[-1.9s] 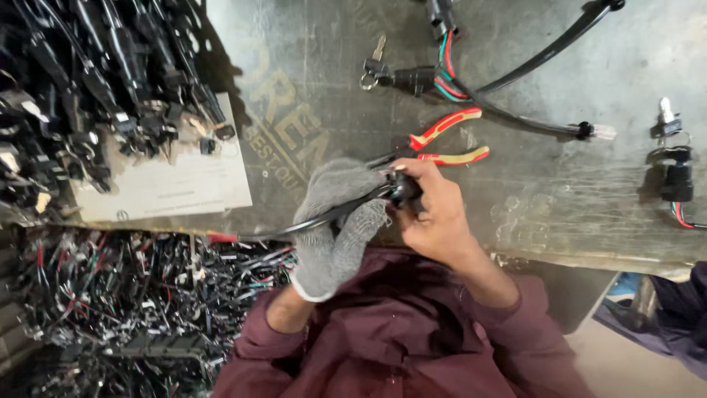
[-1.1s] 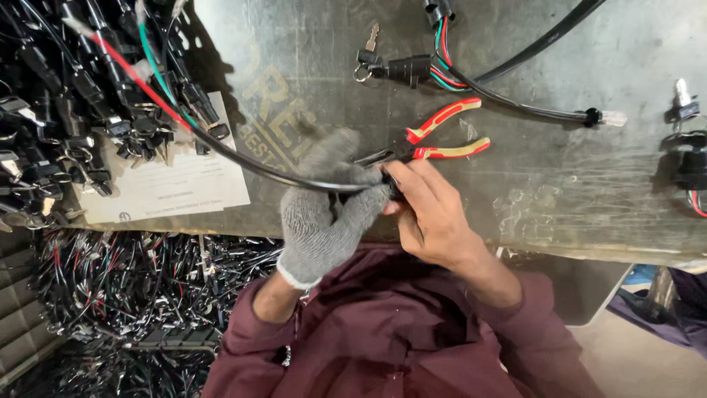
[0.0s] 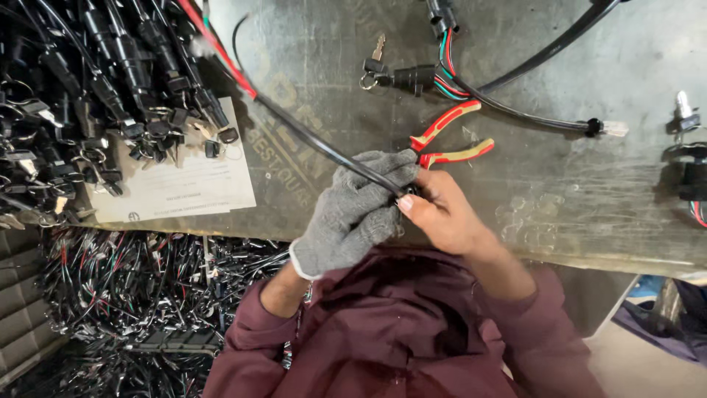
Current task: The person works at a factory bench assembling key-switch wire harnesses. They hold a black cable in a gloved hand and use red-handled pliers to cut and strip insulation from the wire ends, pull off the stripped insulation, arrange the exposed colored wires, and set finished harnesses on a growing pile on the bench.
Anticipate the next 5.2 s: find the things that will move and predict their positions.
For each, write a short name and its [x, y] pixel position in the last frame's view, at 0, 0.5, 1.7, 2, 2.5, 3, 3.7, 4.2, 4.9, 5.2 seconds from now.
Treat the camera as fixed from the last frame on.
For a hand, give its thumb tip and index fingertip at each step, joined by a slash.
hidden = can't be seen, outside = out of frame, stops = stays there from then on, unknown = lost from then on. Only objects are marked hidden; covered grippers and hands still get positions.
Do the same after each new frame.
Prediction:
red-handled pliers: [431, 148] [431, 148] [425, 200] [421, 195] [424, 213] [421, 221] [426, 149] [441, 140] stops
key-switch wire harness: [337, 155] [353, 153] [439, 167] [420, 138] [448, 154] [470, 196] [186, 94] [205, 55] stops
key-switch wire harness: [473, 96] [473, 96] [473, 96] [473, 96] [473, 96] [473, 96] [473, 96] [526, 134] [354, 262] [341, 226]
left hand: [399, 219]/[407, 174] [394, 215]/[401, 209] [387, 240]/[370, 171] [399, 230]/[365, 158] [374, 223]/[368, 180] [405, 280]/[410, 206] [224, 118]/[162, 71] [427, 226]/[427, 147] [357, 214]/[376, 201] [325, 248]/[359, 226]
right hand: [405, 200]/[383, 184] [401, 224]/[382, 200] [390, 191]/[426, 180] [412, 194]/[414, 173] [411, 221]/[426, 193] [376, 213]/[409, 200] [417, 161]/[451, 109] [495, 172]/[475, 171] [386, 282]/[380, 259] [379, 245]/[396, 207]

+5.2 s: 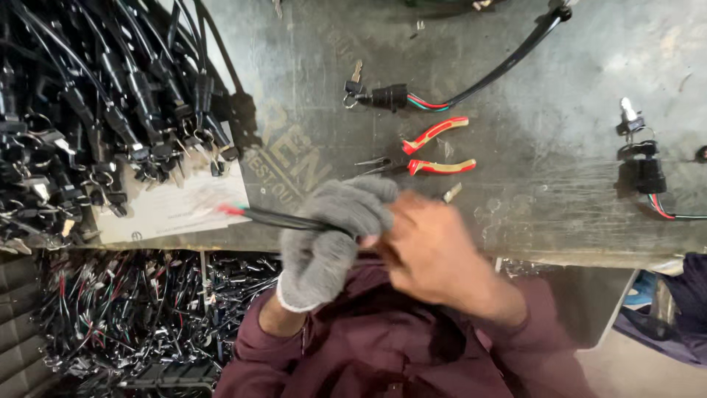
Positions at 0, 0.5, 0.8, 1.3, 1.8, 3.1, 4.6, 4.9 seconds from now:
red-handled pliers: [421, 156] [421, 156] [421, 156] [421, 156] [421, 156] [421, 156] [423, 205] [411, 203]
key-switch wire harness: [326, 227] [459, 277] [337, 147] [315, 211] [334, 163] [333, 216] [405, 158] [424, 155]
left hand: [309, 242]/[341, 225] [438, 306]/[451, 276] [334, 195]/[357, 182] [371, 214]/[332, 165] [378, 218]/[347, 161] [378, 258]/[382, 234] [412, 243]/[394, 207] [407, 251]/[379, 195]
right hand: [366, 250]/[378, 212] [648, 269]/[597, 308] [428, 167]/[431, 128] [385, 214]/[384, 188] [395, 207]/[389, 186] [396, 258]/[367, 243] [417, 205]/[411, 181] [404, 197]/[395, 178]

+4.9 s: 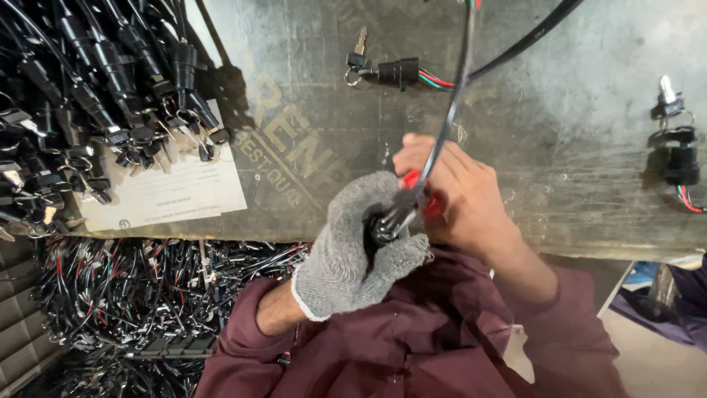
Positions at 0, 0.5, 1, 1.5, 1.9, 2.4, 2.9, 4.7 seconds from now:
red-handled pliers: [421, 196] [426, 199] [417, 203] [424, 211] [414, 215] [427, 158] [450, 141] [450, 141]
key-switch wire harness: [439, 144] [447, 171] [404, 155] [436, 149] [475, 191] [240, 178] [191, 57] [191, 57]
key-switch wire harness: [477, 74] [477, 74] [477, 74] [477, 74] [477, 74] [477, 74] [481, 132] [380, 124]
left hand: [415, 249]/[385, 187] [403, 246]/[383, 176] [403, 236]/[376, 178] [384, 223]/[375, 182] [404, 284]/[418, 210] [289, 185]/[262, 164] [432, 182]/[434, 145] [368, 202]/[387, 161]
right hand: [412, 187]/[404, 167] [391, 193]/[429, 187] [407, 210]/[412, 179] [415, 220]/[427, 195] [385, 223]/[414, 208] [399, 187]/[435, 140] [449, 171]/[450, 166] [472, 162]/[477, 126]

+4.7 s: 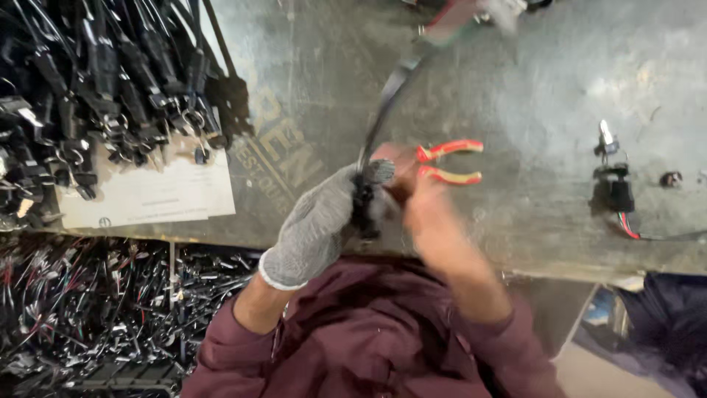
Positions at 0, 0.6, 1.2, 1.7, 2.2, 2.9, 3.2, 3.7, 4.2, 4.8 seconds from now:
red-handled pliers: [433, 163] [433, 163] [433, 163] [433, 163] [433, 163] [433, 163] [433, 163] [469, 195] [400, 210] [403, 222]
key-switch wire harness: [369, 144] [316, 229] [318, 206] [318, 199] [339, 169] [339, 193] [342, 138] [409, 172] [403, 176] [416, 173]
left hand: [355, 211]/[375, 176] [378, 235]/[367, 208] [370, 219]/[350, 191] [373, 224]/[357, 195] [391, 235]/[382, 185] [384, 234]/[390, 221] [356, 197]/[357, 171] [375, 226]/[389, 199] [360, 258]/[356, 199] [375, 238]/[356, 193]
right hand: [449, 186]/[454, 155] [399, 226]/[386, 201] [400, 230]/[382, 196] [386, 227]/[379, 198] [390, 225]/[386, 225] [385, 246]/[363, 228] [357, 248]/[389, 183] [412, 202]/[421, 186] [392, 205]/[398, 185] [381, 225]/[411, 214]

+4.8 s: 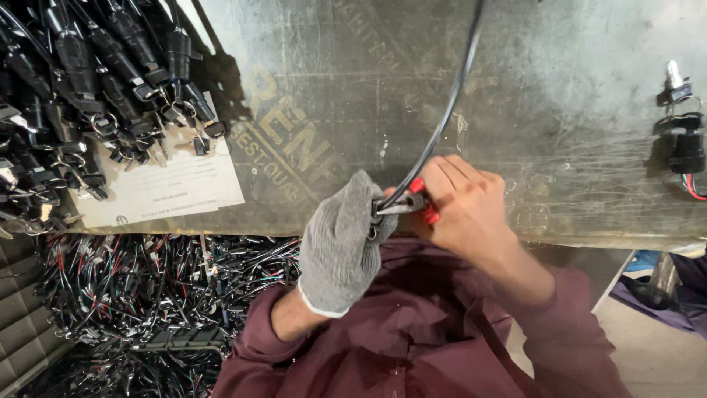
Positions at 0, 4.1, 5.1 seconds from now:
red-handled pliers: [419, 201] [425, 128] [425, 128]
left hand: [388, 220]/[362, 177] [313, 104]/[283, 56] [312, 102]/[285, 55]

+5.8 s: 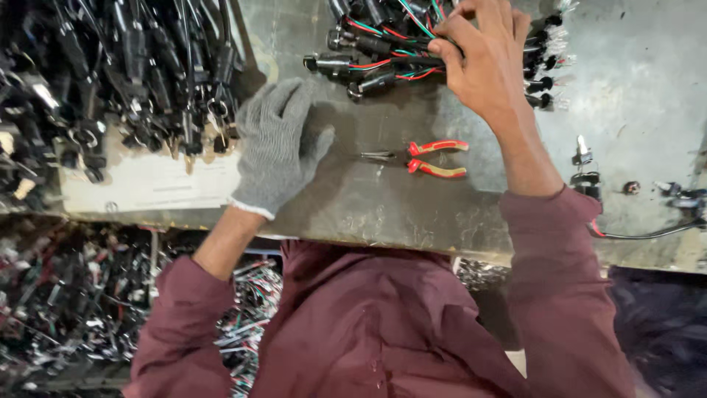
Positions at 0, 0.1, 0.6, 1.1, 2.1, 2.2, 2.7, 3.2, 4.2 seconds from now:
bundle of key-switch harnesses: [425, 53] [437, 71] stops
key-switch wire harness: hidden [443, 27] [414, 172] [411, 129] [409, 132] [409, 132] [408, 132] [455, 170] [333, 199]
left hand: [330, 132]/[312, 85] [329, 134]/[320, 93] [358, 181]/[354, 150] [375, 225]/[386, 162] [359, 240]/[348, 178] [358, 231]/[351, 174] [348, 184]/[341, 147] [402, 222]/[409, 201] [344, 228]/[355, 207]
right hand: [442, 51]/[447, 38] [459, 36]/[454, 26] [415, 168]/[410, 162] [364, 219]/[385, 222] [329, 255]/[334, 221] [329, 250]/[333, 213] [407, 136]/[427, 149] [452, 177]/[435, 177] [390, 239]/[399, 219]

